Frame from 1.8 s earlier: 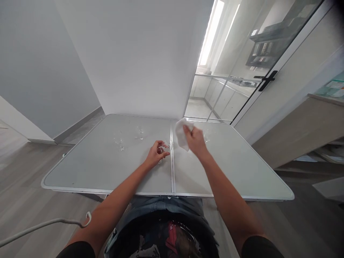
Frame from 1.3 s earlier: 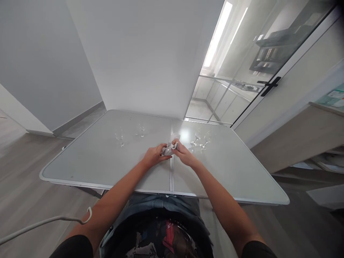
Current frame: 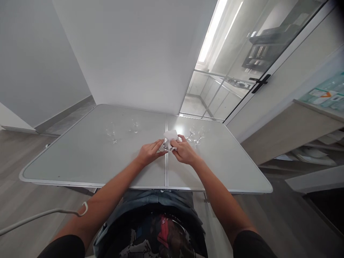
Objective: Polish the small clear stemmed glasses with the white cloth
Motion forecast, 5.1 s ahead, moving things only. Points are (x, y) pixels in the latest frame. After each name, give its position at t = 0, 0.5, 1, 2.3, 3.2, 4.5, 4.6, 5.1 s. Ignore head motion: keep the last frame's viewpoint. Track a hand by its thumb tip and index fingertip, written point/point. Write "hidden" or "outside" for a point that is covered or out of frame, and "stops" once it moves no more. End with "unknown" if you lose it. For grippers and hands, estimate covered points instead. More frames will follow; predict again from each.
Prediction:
white cloth: (170, 139) (169, 147) hidden (180, 141) (177, 146) (171, 142) (171, 142) (169, 157)
left hand: (165, 152)/(165, 142) (164, 152)/(165, 142) (166, 154)/(167, 144) (166, 151)/(164, 139) (163, 143)/(167, 145) (162, 140)/(164, 154) (165, 142)/(163, 151) (162, 152)/(161, 153)

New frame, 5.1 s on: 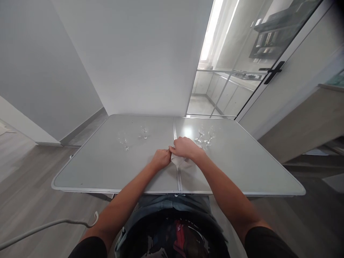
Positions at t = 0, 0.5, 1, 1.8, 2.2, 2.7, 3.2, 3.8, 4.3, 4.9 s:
white cloth: (179, 159) (175, 146) (162, 144) (166, 146) (165, 151) (166, 143) (168, 143) (172, 139) stops
small clear stemmed glass: (176, 143) (175, 143) (163, 138) (161, 139) (161, 141) (161, 139) (161, 140) (161, 140) (156, 147) (157, 146)
left hand: (172, 155)/(171, 156) (171, 147)/(171, 154) (153, 136)/(165, 136) (160, 141)/(158, 133) (155, 139)/(160, 133) (159, 139)/(160, 134) (160, 140)/(160, 134) (167, 142)/(158, 135) (167, 143)/(166, 140) (168, 143)/(166, 141)
right hand: (167, 147)/(180, 148) (179, 132)/(175, 136) (167, 141)/(166, 134) (169, 142)/(164, 139) (165, 148)/(165, 147) (169, 145)/(167, 144) (170, 142)/(170, 144) (174, 136)/(173, 135) stops

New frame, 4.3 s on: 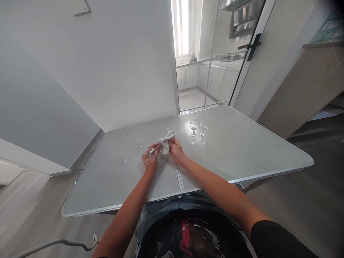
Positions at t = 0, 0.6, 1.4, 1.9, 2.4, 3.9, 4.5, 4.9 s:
white cloth: (166, 142) (166, 143) (162, 149) (157, 148) (162, 145) (226, 128) (217, 137) (215, 136)
small clear stemmed glass: (150, 153) (151, 152) (150, 151) (150, 148) (146, 148) (230, 121) (216, 126) (213, 126)
left hand: (160, 147)/(159, 145) (161, 147)/(160, 145) (160, 148)/(158, 146) (156, 147)/(153, 145) (151, 145)/(149, 145) (168, 149)/(169, 151) (168, 149)/(170, 153) (168, 149)/(171, 154)
right hand: (168, 137)/(167, 138) (166, 137)/(166, 140) (160, 143)/(158, 143) (159, 149)/(155, 144) (166, 146)/(162, 146) (224, 122)/(224, 123) (213, 133)/(214, 132) (213, 132)/(212, 132)

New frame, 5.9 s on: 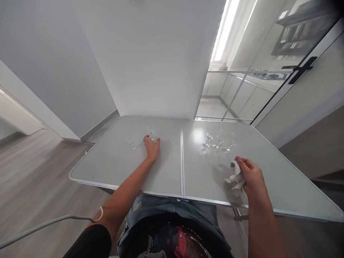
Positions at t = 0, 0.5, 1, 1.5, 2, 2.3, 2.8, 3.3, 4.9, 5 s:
white cloth: (215, 157) (190, 158) (183, 148) (181, 147) (188, 153) (187, 151) (196, 136) (185, 141) (186, 148) (190, 143)
small clear stemmed glass: (152, 135) (154, 133) (173, 144) (171, 142) (174, 145) (172, 143) (183, 145) (179, 145) (181, 149) (185, 147)
left hand: (159, 139)/(150, 136) (159, 131)/(153, 130) (180, 147)/(176, 144) (175, 143)/(171, 142) (181, 149)/(174, 146) (176, 146)/(172, 144) (181, 152)/(179, 144) (177, 150)/(177, 138) (179, 155)/(180, 146) (181, 153)/(180, 143)

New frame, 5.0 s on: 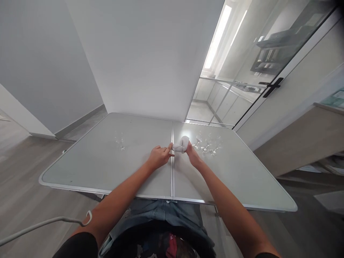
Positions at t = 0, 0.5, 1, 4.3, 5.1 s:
white cloth: (182, 145) (182, 144) (180, 144) (176, 146) (175, 146)
left hand: (172, 154)/(171, 144) (172, 154)/(171, 144) (172, 154)/(171, 145) (176, 153)/(171, 160) (177, 155)/(173, 162)
right hand: (189, 143)/(180, 145) (185, 144)/(181, 145) (182, 142)/(184, 149) (176, 145)/(178, 140) (186, 140)/(179, 145)

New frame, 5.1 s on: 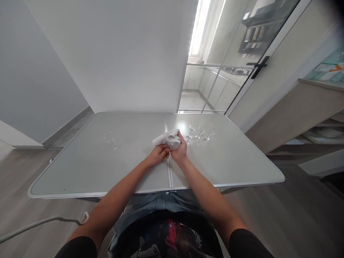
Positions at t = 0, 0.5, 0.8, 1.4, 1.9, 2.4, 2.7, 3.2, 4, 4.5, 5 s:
white cloth: (168, 139) (161, 137) (158, 138) (159, 139) (160, 147) (158, 142) (160, 153) (156, 152) (162, 146) (162, 140) (162, 142)
small clear stemmed glass: (173, 143) (163, 140) (155, 137) (156, 134) (157, 135) (154, 137) (154, 137) (153, 136) (155, 138) (148, 134) (148, 139)
left hand: (171, 148)/(168, 155) (164, 141)/(168, 146) (154, 136)/(168, 139) (158, 136)/(159, 134) (156, 136)/(162, 135) (158, 138)/(159, 136) (154, 138)/(160, 138) (154, 136)/(158, 137) (159, 140)/(160, 135) (154, 137)/(148, 128) (159, 138)/(157, 137)
right hand: (179, 131)/(172, 137) (166, 136)/(164, 140) (160, 146)/(157, 137) (162, 144)/(161, 142) (160, 145)/(161, 146) (160, 146)/(161, 147) (161, 145)/(160, 150) (159, 146)/(158, 149) (166, 138)/(165, 142) (170, 134)/(166, 134) (165, 137)/(162, 138)

